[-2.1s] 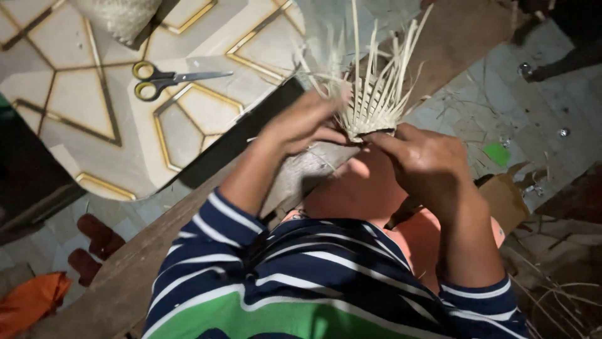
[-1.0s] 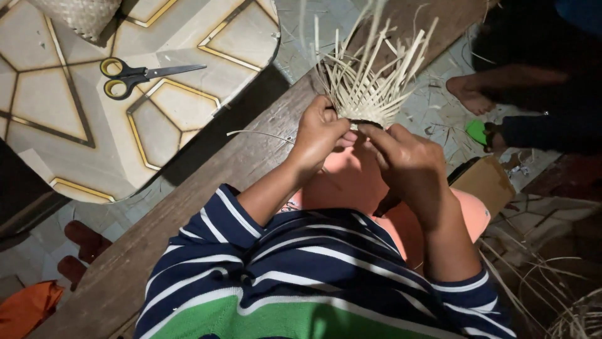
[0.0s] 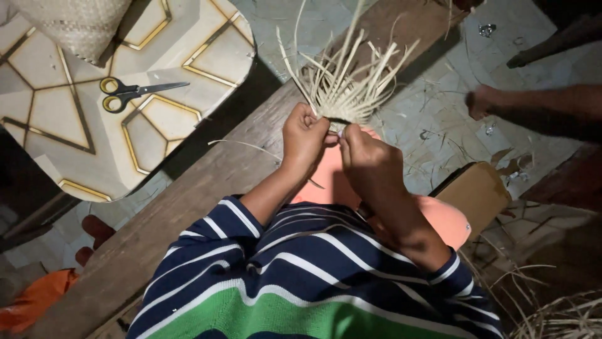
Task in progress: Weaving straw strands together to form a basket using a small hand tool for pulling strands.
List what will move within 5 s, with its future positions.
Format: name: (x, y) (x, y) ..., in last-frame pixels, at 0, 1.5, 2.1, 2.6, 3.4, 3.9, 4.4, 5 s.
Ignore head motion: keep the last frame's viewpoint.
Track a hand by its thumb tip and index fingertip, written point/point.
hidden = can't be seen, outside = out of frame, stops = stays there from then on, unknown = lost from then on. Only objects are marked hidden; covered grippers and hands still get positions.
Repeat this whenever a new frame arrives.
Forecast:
partly woven straw basket: (342, 97) (333, 99) (336, 96) (337, 95) (332, 110) (335, 111) (346, 95) (340, 102)
small lilac hand tool: (340, 135) (354, 140) (343, 132) (350, 129) (342, 139) (336, 146) (346, 133) (342, 143)
left hand: (323, 122)/(319, 118) (326, 121)/(317, 111) (326, 119)/(322, 114) (329, 119)/(322, 112) (320, 85)/(329, 81) (310, 94)/(328, 102) (325, 132)/(326, 124) (330, 139)/(323, 131)
right hand: (342, 135)/(350, 144) (345, 139)/(350, 134) (342, 138)/(350, 140) (342, 131)/(346, 125) (339, 153)/(331, 139) (337, 154)/(329, 131) (346, 140)/(345, 120) (340, 150)/(338, 128)

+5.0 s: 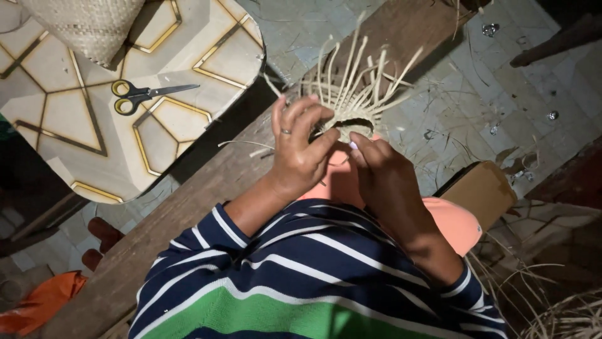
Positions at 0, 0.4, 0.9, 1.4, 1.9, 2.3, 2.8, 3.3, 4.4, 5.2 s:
partly woven straw basket: (352, 106) (355, 108) (361, 109) (367, 111) (371, 88) (376, 102) (348, 111) (337, 112) (346, 99) (344, 116)
single thin straw strand: (254, 143) (254, 143) (254, 143) (254, 143) (248, 152) (276, 147) (314, 141) (315, 147) (305, 158) (297, 160)
left hand: (343, 143)/(335, 135) (344, 146)/(339, 134) (341, 140)/(344, 132) (343, 133)/(347, 125) (305, 184)/(312, 183) (342, 174)/(346, 173) (322, 141)/(321, 137) (316, 146)/(320, 141) (312, 158)/(312, 153) (318, 162)/(320, 155)
right hand: (351, 153)/(349, 131) (353, 158)/(352, 134) (348, 154)/(357, 125) (350, 143)/(350, 122) (362, 117)/(361, 100) (365, 134)/(368, 116) (340, 143)/(344, 127) (331, 146)/(334, 130) (323, 150)/(338, 116) (336, 152)/(336, 136)

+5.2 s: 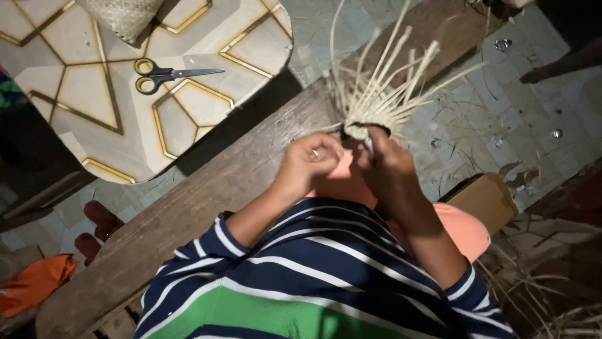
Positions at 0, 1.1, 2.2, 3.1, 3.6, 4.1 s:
single thin straw strand: (325, 151) hidden (336, 136) (344, 134) (348, 133) hidden
left hand: (341, 156)/(343, 149) (361, 134)/(360, 130) (349, 135)/(348, 131) (361, 130)/(362, 127) (360, 132)/(360, 129) (353, 126)/(354, 124)
right hand: (360, 147)/(363, 131) (371, 143)/(371, 125) (364, 142)/(366, 127) (374, 139)/(371, 125) (363, 143)/(366, 125) (360, 136)/(362, 125)

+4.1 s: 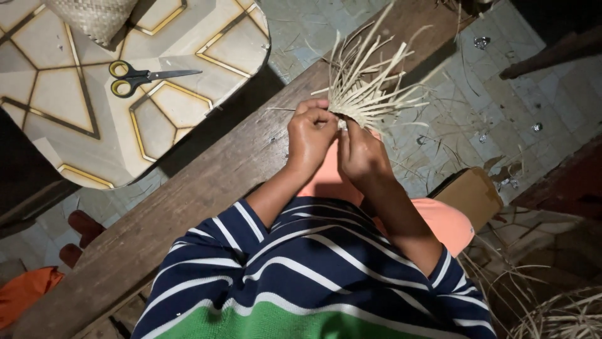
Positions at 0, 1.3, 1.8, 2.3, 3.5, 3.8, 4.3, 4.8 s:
partly woven straw basket: (357, 102) (353, 94) (343, 96) (337, 101) (334, 110) (335, 110) stops
small lilac hand tool: hidden (348, 123) (337, 127) (332, 132) hidden hidden (340, 145) hidden
single thin straw strand: hidden (327, 162) (320, 164) (320, 161) (312, 158) (319, 170) (294, 101) (285, 89)
left hand: (334, 122)/(335, 120) (334, 116)/(334, 112) (321, 117)/(322, 115) (319, 123)/(319, 122) (310, 124)/(311, 125) (314, 130)/(314, 125) (322, 130)/(291, 118) (323, 129)/(315, 114)
right hand: (340, 131)/(342, 121) (348, 129)/(352, 113) (332, 130)/(338, 112) (327, 131)/(331, 116) (325, 139)/(325, 125) (325, 140)/(327, 127) (332, 143)/(334, 131) (335, 147)/(342, 146)

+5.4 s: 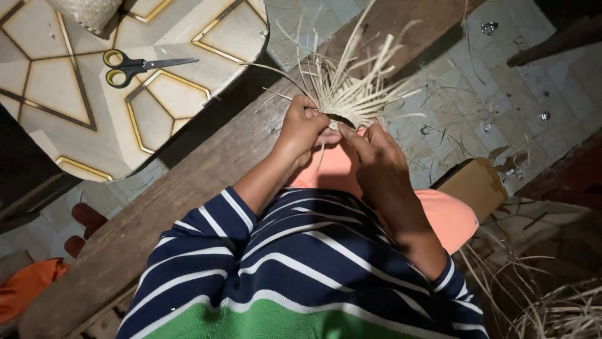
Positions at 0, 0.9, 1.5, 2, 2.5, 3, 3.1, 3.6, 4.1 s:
partly woven straw basket: (347, 102) (355, 104) (361, 104) (345, 105) (338, 105) (356, 104) (362, 100) (380, 96) (362, 97)
single thin straw strand: (285, 77) hidden hidden (312, 173) (298, 168) (291, 173) (290, 174) (282, 178) (278, 152)
left hand: (325, 120)/(318, 105) (336, 131)/(329, 124) (336, 136)/(335, 135) (336, 130)/(335, 130) (322, 124)/(314, 118) (329, 124)/(320, 110) (334, 123)/(323, 107) (359, 114)/(347, 101) (340, 123)/(341, 126)
right hand: (355, 141)/(343, 127) (357, 140)/(354, 130) (381, 130)/(370, 124) (351, 134)/(344, 129) (339, 139)/(327, 123) (349, 135)/(337, 117) (357, 133)/(345, 114) (383, 127)/(373, 112) (372, 125)/(368, 122)

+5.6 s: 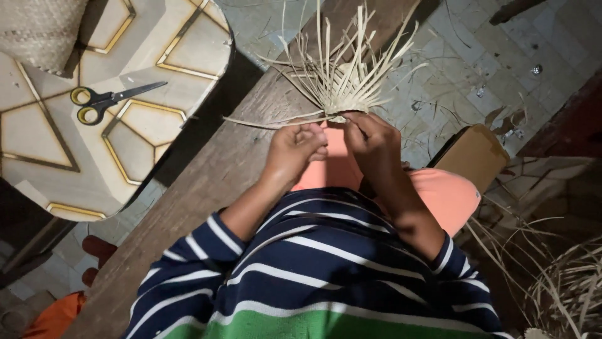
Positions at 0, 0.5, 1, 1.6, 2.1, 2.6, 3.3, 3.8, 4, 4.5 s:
partly woven straw basket: (343, 97) (346, 97) (339, 102) (353, 103) (349, 105) (346, 103) (350, 103) (357, 109) (352, 103) (353, 93)
single thin straw strand: (268, 125) (268, 136) (276, 97) (286, 94) (280, 153) (278, 94) (309, 73) (304, 75) (296, 92) hidden
left hand: (323, 135)/(321, 130) (338, 124)/(335, 128) (329, 124)/(304, 90) (334, 119)/(323, 93) (334, 122)/(322, 95) (332, 122)/(322, 99) (331, 122)/(328, 99) (337, 124)/(330, 95) (332, 119)/(323, 90) (319, 111)/(307, 96)
right hand: (351, 119)/(345, 116) (346, 124)/(341, 120) (343, 131)/(333, 124) (345, 135)/(347, 128) (340, 137)/(342, 133) (343, 131)/(340, 132) (342, 145)/(341, 146) (345, 155)/(362, 167) (342, 171)/(366, 178) (354, 123)/(351, 136)

